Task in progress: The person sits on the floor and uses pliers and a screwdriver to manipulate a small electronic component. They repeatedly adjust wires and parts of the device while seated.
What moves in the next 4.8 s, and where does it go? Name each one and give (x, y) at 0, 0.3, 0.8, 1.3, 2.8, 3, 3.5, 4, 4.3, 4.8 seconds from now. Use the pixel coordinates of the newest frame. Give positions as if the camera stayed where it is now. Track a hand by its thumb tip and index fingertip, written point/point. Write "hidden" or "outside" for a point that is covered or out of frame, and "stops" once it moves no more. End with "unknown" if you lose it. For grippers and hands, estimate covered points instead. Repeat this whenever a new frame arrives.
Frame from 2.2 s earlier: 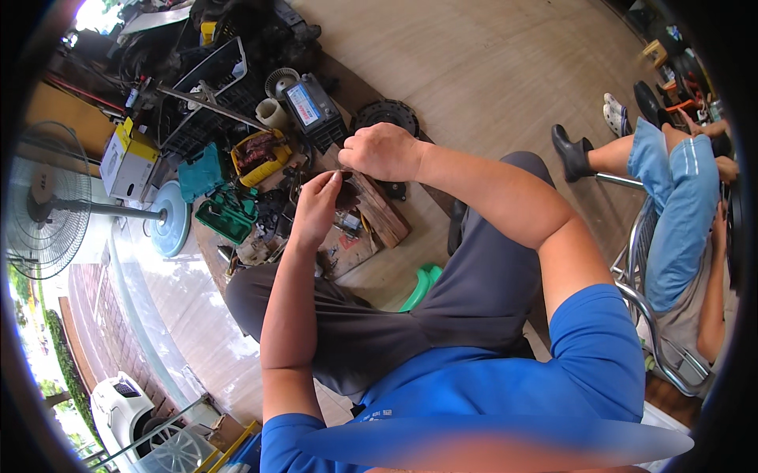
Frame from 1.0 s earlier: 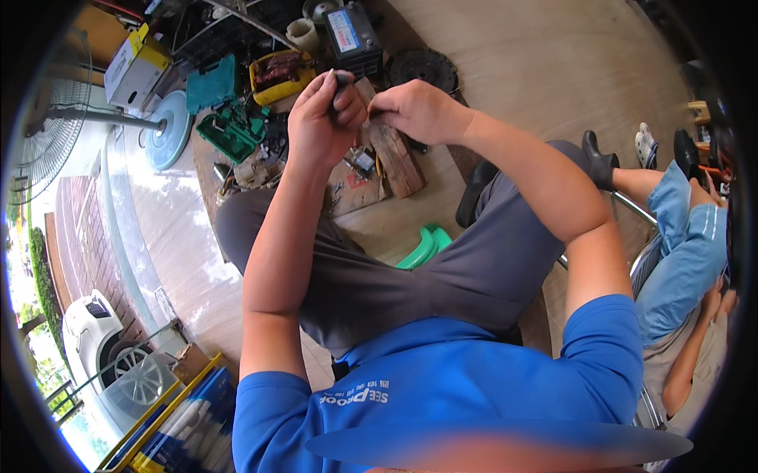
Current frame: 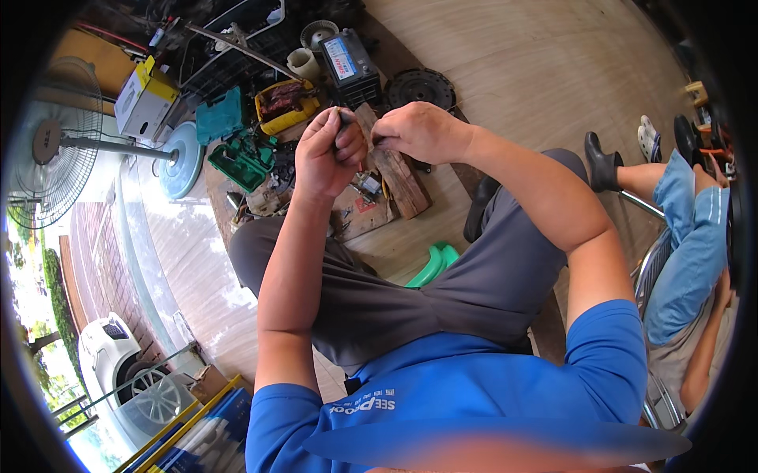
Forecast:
small dark component with copper wire: (347, 122) (358, 123) (376, 134) (383, 138) (392, 130) (384, 128) (361, 132) (368, 137) (379, 141) (379, 143)
left hand: (330, 112)/(348, 116) (344, 115)/(360, 120) (367, 130)/(381, 138) (377, 138)/(381, 146) (392, 129)/(389, 151) (382, 125)/(394, 159) (358, 122)/(381, 156) (369, 128)/(375, 164) (378, 133)/(379, 172) (383, 139)/(378, 177)

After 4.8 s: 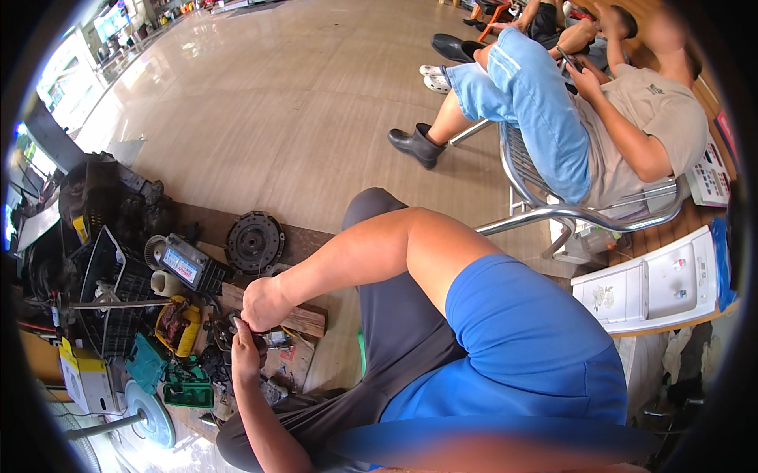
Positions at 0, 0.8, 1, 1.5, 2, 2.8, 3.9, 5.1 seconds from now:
small dark component with copper wire: (237, 320) (238, 320) (239, 321) (245, 319) (252, 316) (252, 315) (250, 313) (258, 310)
left hand: (234, 317)/(257, 342) (239, 327)/(236, 320) (240, 326)/(238, 323) (250, 325)/(250, 323) (255, 321)/(251, 321) (254, 316)/(258, 324) (250, 314)/(255, 317) (263, 317)/(262, 317)
right hand: (262, 322)/(264, 314) (251, 296)/(253, 294) (251, 296)/(254, 293) (255, 292)/(257, 288) (261, 285)/(262, 284) (260, 289)/(262, 284) (257, 289)/(259, 285) (265, 308)/(263, 303)

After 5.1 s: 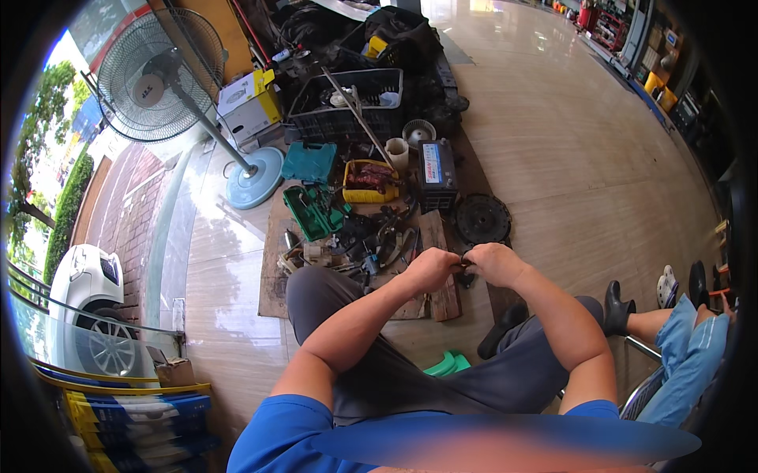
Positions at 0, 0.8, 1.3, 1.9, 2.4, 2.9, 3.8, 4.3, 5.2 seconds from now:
small dark component with copper wire: (463, 263) (467, 267) (449, 237) (448, 244) (448, 239) (438, 227) (444, 258) (445, 248) (454, 259)
left hand: (461, 270)/(456, 268) (460, 273)/(461, 267) (448, 239)/(445, 238) (447, 247)/(444, 249) (445, 241)/(445, 244) (438, 229)/(442, 239) (440, 263)/(442, 260) (441, 250)/(440, 247) (450, 265)/(451, 260)
right hand: (469, 268)/(471, 264) (468, 274)/(472, 270) (466, 354)/(457, 393) (439, 350)/(456, 397) (440, 342)/(448, 396) (442, 286)/(443, 280) (473, 260)/(472, 260) (470, 254)/(466, 246) (463, 263)/(462, 258)

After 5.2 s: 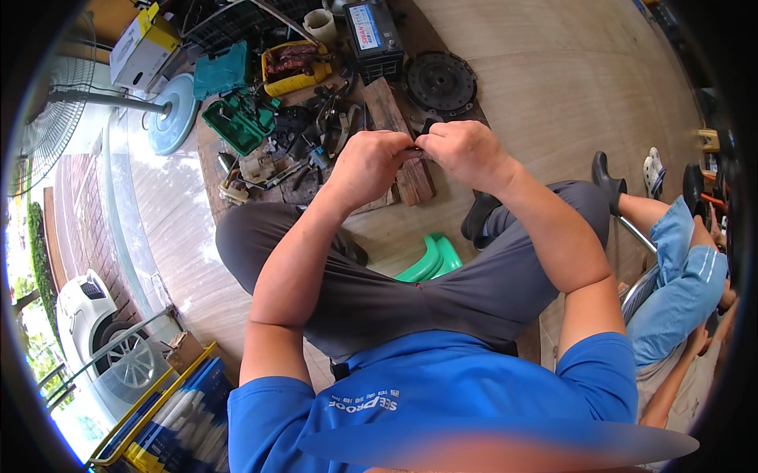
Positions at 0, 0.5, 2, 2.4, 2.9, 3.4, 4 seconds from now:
small dark component with copper wire: (415, 148) (408, 134) (409, 144) (411, 144) (412, 137) (420, 151) (411, 130)
left hand: (411, 157)/(411, 149) (399, 138)/(400, 130) (399, 149)/(404, 139) (405, 151)/(408, 143) (408, 145)/(409, 136) (414, 157)/(417, 148) (399, 136)/(405, 130)
right hand: (428, 152)/(427, 145) (442, 136)/(440, 134) (441, 148)/(442, 147) (426, 152)/(428, 147) (437, 138)/(440, 133) (436, 139)/(436, 133) (426, 140)/(430, 135)

